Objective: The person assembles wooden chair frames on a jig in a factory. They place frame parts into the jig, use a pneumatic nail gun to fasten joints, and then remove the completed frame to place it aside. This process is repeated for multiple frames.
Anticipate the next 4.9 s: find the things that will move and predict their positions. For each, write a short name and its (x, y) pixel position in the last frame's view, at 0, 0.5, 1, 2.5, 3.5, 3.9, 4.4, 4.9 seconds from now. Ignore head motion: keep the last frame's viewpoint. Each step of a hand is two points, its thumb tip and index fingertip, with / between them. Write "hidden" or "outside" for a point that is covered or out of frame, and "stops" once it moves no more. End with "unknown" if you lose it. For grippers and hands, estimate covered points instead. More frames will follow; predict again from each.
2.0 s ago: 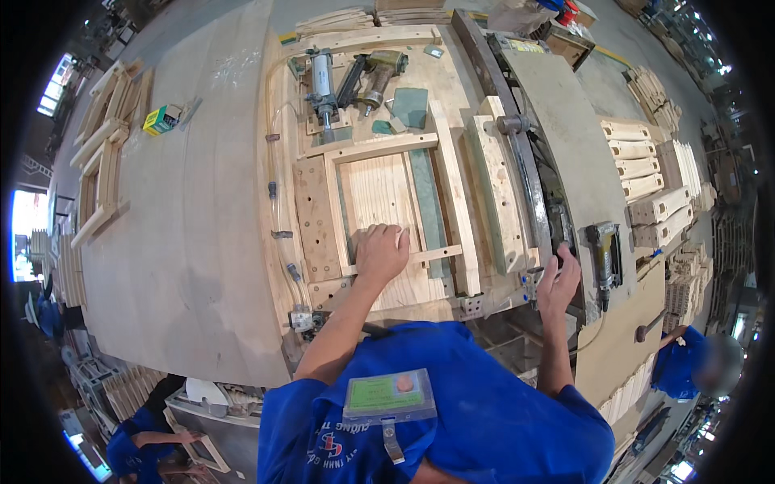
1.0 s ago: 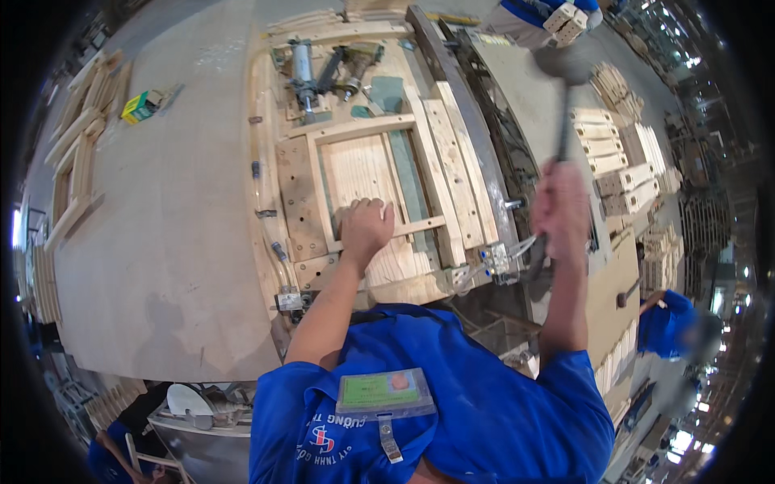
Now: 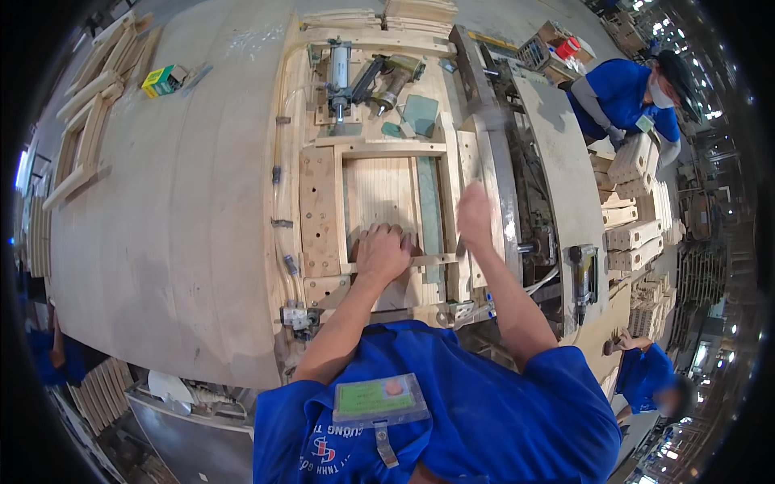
metal hammer: (482, 148) (513, 134) (485, 151) (484, 173) stops
pneumatic nail gun with air hose: (584, 272) (584, 272) (584, 272) (526, 292) (480, 237) (456, 160) (455, 158) (401, 150)
left hand: (400, 239)/(391, 237) (398, 236)/(388, 236) (420, 245)/(410, 249) (471, 303)/(465, 306) (463, 251)/(457, 262) (447, 185)/(443, 191) (446, 185)/(442, 192) (415, 171)/(414, 178)
right hand: (473, 180)/(462, 197) (476, 167)/(465, 190) (486, 185)/(486, 199) (515, 289)/(514, 289) (467, 236)/(473, 232) (445, 156)/(451, 153) (441, 154)/(450, 157) (403, 161)/(406, 153)

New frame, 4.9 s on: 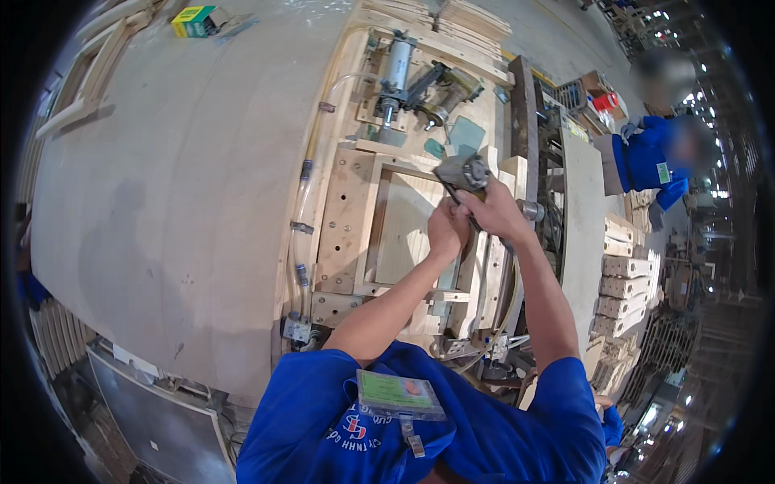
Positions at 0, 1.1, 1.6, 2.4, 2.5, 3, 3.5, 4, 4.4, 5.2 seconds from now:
pneumatic nail gun with air hose: (467, 184) (403, 271) (397, 273) (568, 292) (580, 301) (572, 308) stops
wooden chair frame: (421, 232) (421, 232) (421, 232) (421, 232) (421, 232) (422, 233) (423, 230) (484, 247) (373, 222) (148, 256)
left hand: (466, 204)/(461, 209) (421, 281)/(430, 281) (417, 279)/(426, 278) (346, 320)/(349, 312) (359, 324)/(359, 314) (418, 299)/(416, 283) (418, 296)/(417, 282) (475, 285)/(463, 258) (287, 226)/(280, 215) (105, 304)/(113, 304)
right hand: (464, 195)/(468, 186) (406, 294)/(388, 269) (397, 296)/(383, 271) (569, 301)/(584, 289) (571, 305)/(585, 293) (536, 326)/(543, 318) (496, 356)/(492, 354) (548, 343)/(543, 340) (538, 326)/(532, 326) (482, 288)/(478, 285)

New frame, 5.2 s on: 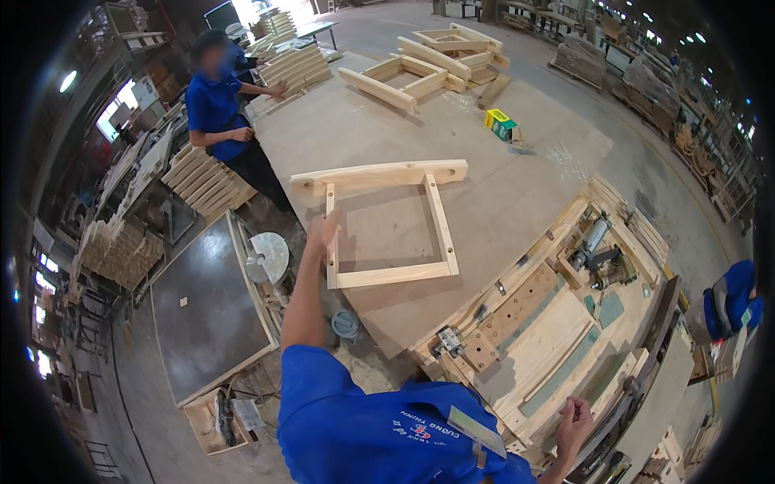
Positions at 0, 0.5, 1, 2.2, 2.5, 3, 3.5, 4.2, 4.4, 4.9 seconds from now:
wooden chair frame: (387, 223) (388, 219) (210, 262) stops
wooden chair frame: hidden hidden hidden outside outside (619, 439) (569, 352) (570, 348) (574, 351) (575, 352)
left hand: (341, 207)/(340, 214) (428, 271)/(425, 251) (398, 200)/(391, 191) (571, 398)/(572, 393) (576, 386)/(580, 386) (541, 468)/(568, 455) (526, 391)/(529, 381) (513, 387)/(520, 377) (511, 375)/(520, 364) (537, 374)/(541, 367)
right hand: (571, 401)/(568, 401) (555, 412)/(554, 410) (533, 437)/(536, 433) outside unknown

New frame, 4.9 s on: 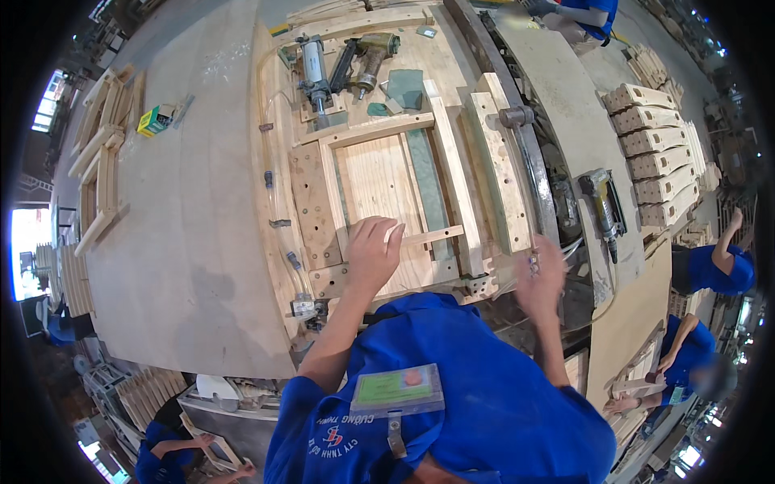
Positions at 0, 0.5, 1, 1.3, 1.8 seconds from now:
metal hammer: (524, 139) (524, 139) (505, 141) (634, 150) (498, 170)
left hand: (400, 231)/(394, 222) (414, 220)/(405, 214) stops
right hand: (516, 258)/(529, 238) (529, 237)/(543, 213) (505, 168)/(506, 168) (605, 209)/(580, 206) (510, 245)/(509, 257)

